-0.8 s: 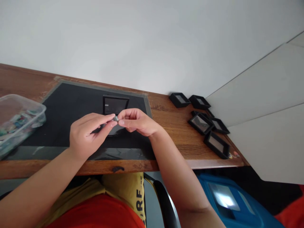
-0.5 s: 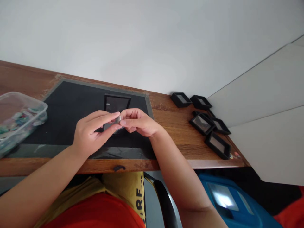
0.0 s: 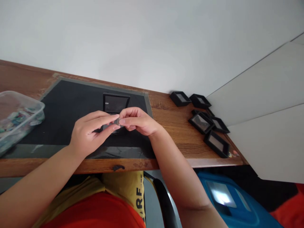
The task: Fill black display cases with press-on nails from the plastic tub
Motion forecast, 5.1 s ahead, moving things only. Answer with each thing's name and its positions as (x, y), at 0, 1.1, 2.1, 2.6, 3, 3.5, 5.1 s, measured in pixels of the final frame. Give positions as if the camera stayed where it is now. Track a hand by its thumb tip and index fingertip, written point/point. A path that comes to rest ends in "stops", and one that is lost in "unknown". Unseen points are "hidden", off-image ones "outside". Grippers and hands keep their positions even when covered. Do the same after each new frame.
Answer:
left hand: (116, 123)/(120, 118) (112, 119)/(114, 118) (113, 119)/(115, 116) (114, 119)/(114, 116) (113, 120)/(113, 116) (111, 119)/(110, 112) unknown
right hand: (117, 124)/(120, 123) (120, 120)/(122, 122) (122, 120)/(125, 121) (121, 124)/(120, 119) (121, 123)/(121, 119) (117, 123)/(119, 117) (142, 84)/(129, 102)

